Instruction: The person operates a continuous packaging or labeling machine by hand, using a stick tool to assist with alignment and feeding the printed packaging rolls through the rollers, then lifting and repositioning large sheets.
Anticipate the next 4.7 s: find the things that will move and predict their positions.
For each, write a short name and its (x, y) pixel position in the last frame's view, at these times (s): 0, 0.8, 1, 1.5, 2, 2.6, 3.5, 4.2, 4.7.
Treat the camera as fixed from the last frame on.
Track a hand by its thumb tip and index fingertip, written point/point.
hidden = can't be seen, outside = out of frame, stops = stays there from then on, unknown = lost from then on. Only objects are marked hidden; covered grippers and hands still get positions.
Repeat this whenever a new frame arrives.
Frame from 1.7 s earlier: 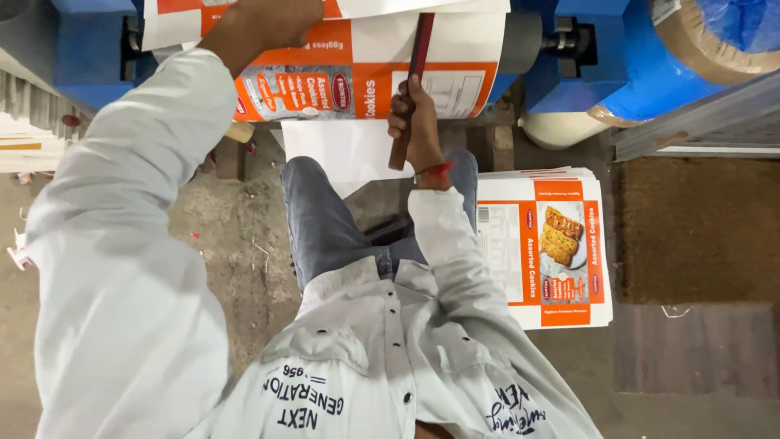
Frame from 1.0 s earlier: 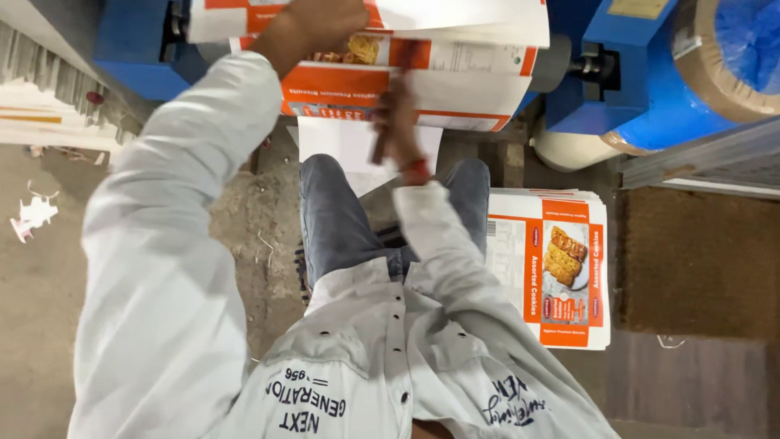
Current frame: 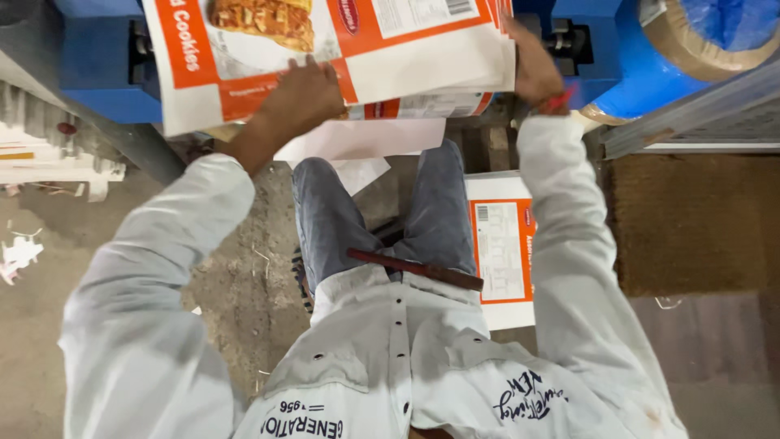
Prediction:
red knife with brown handle: (416, 270) (416, 270) (416, 270) (416, 270) (416, 270) (416, 270) (416, 270) (460, 271) (493, 273)
stack of printed cookie box sheets: (331, 49) (406, 116) (407, 113) (316, 153) (273, 189) (303, 172) (449, 147) (372, 188) (344, 170)
left hand: (319, 91)/(320, 70) (274, 146)/(271, 138) (263, 148)/(269, 144) (276, 230)/(270, 209) (194, 274)/(184, 252) (135, 300)/(143, 292) (237, 112)/(232, 106) (457, 251)/(454, 236) (464, 236)/(463, 237)
right hand: (503, 13)/(475, 13) (515, 207)/(514, 182) (520, 177)/(523, 157) (400, 227)/(408, 207) (431, 123)/(427, 106) (521, 84)/(512, 67) (740, 249)/(756, 194) (452, 295)/(453, 280) (508, 293)/(517, 279)

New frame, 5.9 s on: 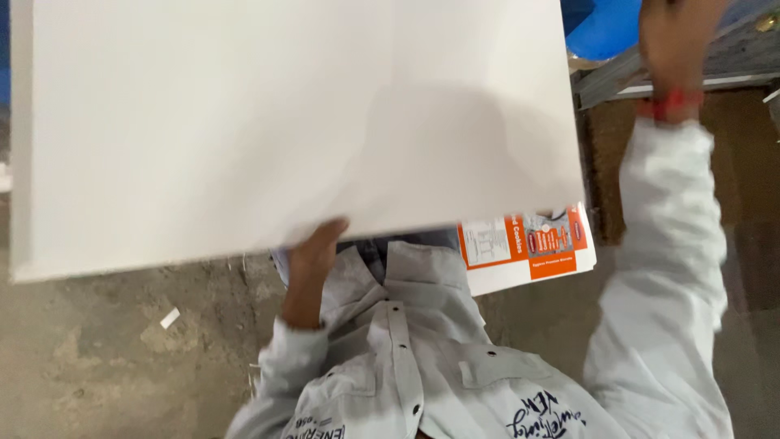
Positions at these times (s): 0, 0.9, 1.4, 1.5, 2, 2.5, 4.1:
stack of printed cookie box sheets: (292, 122) (418, 102) (358, 70) (367, 63) (353, 48) (341, 31) (421, 98)
left hand: (339, 222)/(340, 209) (428, 184)/(419, 164) (191, 71)/(203, 72) (200, 71)/(214, 77) (232, 94)/(201, 73) (189, 34)/(161, 14) (321, 69)/outside
right hand: outside/(662, 3) (605, 122)/(573, 113) unknown

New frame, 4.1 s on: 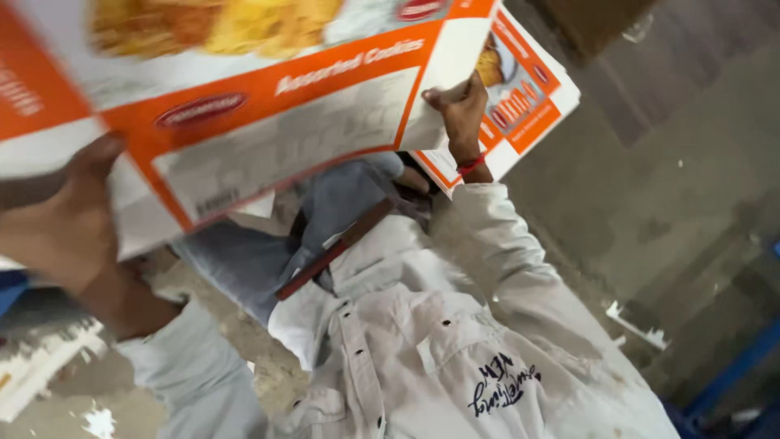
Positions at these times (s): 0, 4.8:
red knife with brown handle: (335, 250) (111, 166)
right hand: (424, 93)/(448, 75) (116, 132)/(135, 154)

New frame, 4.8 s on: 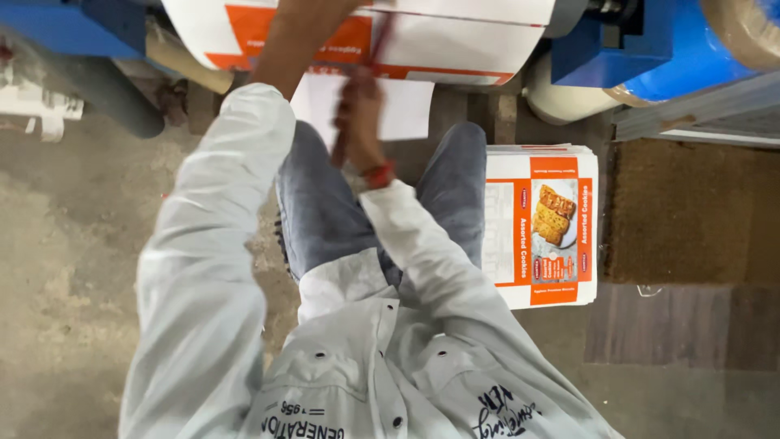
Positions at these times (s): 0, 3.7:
red knife with brown handle: (362, 88) (422, 100)
right hand: (366, 62)/(354, 82) (435, 76)/(413, 89)

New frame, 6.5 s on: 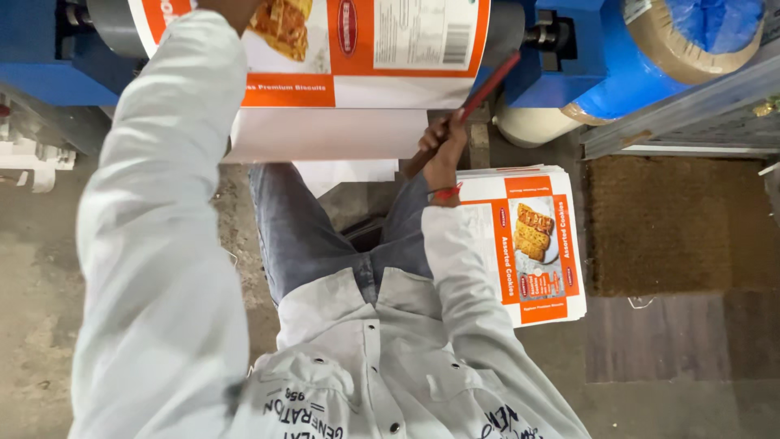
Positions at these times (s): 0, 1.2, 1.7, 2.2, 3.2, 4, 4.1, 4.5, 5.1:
red knife with brown handle: (461, 115) (348, 137) (444, 116) (334, 151) (454, 112) (344, 138) (367, 140) (323, 195) (382, 273)
stack of printed cookie box sheets: hidden (296, 60) (292, 66) (288, 72) (281, 0) (288, 31) (288, 53) (290, 62) (295, 94)
right hand: (464, 103)/(442, 116) (345, 119)/(348, 143) (447, 110)/(424, 128) (327, 130)/(323, 155) (468, 101)/(435, 112) (357, 106)/(340, 134) (362, 117)/(357, 152) (343, 209)/(340, 209) (501, 81)/(473, 69)

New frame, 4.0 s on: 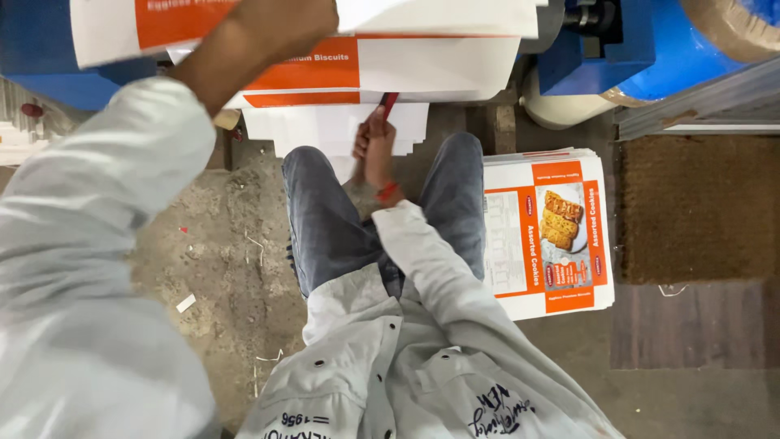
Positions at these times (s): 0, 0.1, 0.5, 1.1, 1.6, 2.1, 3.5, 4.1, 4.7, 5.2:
red knife with brown handle: (373, 137) (397, 139) (353, 197) (413, 278) (413, 278) (413, 278) (413, 278) (413, 278) (413, 278) hidden
stack of printed cookie box sheets: (311, 18) (313, 43) (314, 53) (320, 86) (347, 117) (416, 104) (277, 165) (333, 160) (505, 108) (416, 144)
left hand: (305, 30)/(303, 33) (304, 47)/(307, 35) (308, 54)/(304, 49) (317, 133)/(324, 104) (351, 203)/(353, 176) (270, 119)/(257, 113) (117, 297)/(124, 285) (63, 323)/(60, 315) (205, 36)/(203, 33) (466, 221)/(479, 239)
right hand: (383, 96)/(365, 125) (389, 108)/(382, 144) (369, 204)/(365, 203) (539, 67)/(507, 52) (508, 126)/(500, 107) (533, 182)/(533, 155) (411, 200)/(408, 185) (589, 95)/(573, 74) (716, 201)/(744, 206) (431, 274)/(428, 243)

